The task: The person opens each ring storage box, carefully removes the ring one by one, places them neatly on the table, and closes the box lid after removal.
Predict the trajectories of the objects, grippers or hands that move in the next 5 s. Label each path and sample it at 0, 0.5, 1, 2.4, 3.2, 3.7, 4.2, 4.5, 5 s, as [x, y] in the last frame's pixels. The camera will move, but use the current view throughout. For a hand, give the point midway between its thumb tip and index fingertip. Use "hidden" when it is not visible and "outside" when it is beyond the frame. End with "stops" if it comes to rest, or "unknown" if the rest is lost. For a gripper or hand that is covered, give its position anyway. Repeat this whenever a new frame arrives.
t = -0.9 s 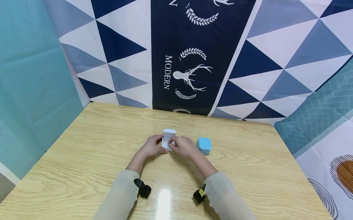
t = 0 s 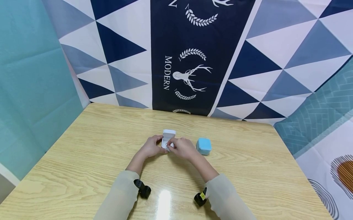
small silver ring: [167, 145] [166, 146] [164, 149] [161, 153] [160, 156] [159, 159] stops
right hand: [173, 147] [173, 149] [172, 150] [169, 154] [168, 157] [167, 159] stops

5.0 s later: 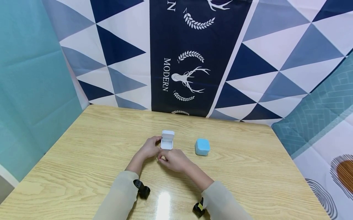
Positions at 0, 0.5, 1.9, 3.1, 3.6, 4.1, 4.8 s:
right hand: [164, 161] [163, 161] [163, 162] [163, 162] [165, 160] [169, 158] [174, 148]

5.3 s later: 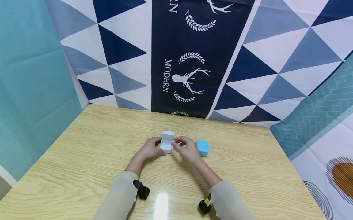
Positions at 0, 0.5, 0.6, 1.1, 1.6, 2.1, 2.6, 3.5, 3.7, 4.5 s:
right hand: [178, 141] [180, 135] [180, 134] [181, 131] [178, 130] [176, 132] [175, 133] [175, 134] stops

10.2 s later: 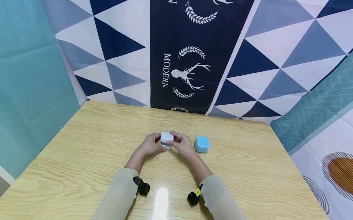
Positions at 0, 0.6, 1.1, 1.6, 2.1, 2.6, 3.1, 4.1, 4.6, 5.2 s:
right hand: [174, 137] [173, 137] [173, 137] [174, 138] [174, 138] [174, 138] [175, 139] [176, 137] [180, 135] [185, 133]

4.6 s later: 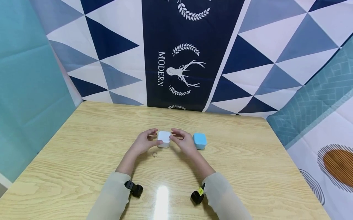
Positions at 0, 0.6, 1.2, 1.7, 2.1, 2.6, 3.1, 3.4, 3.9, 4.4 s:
left hand: [166, 135] [167, 134] [174, 132] [183, 133] [190, 135] [198, 136] [202, 139] stops
right hand: [176, 133] [181, 131] [187, 128] [196, 125] [204, 126] [209, 130] [212, 133] [212, 135] [210, 138] [207, 139]

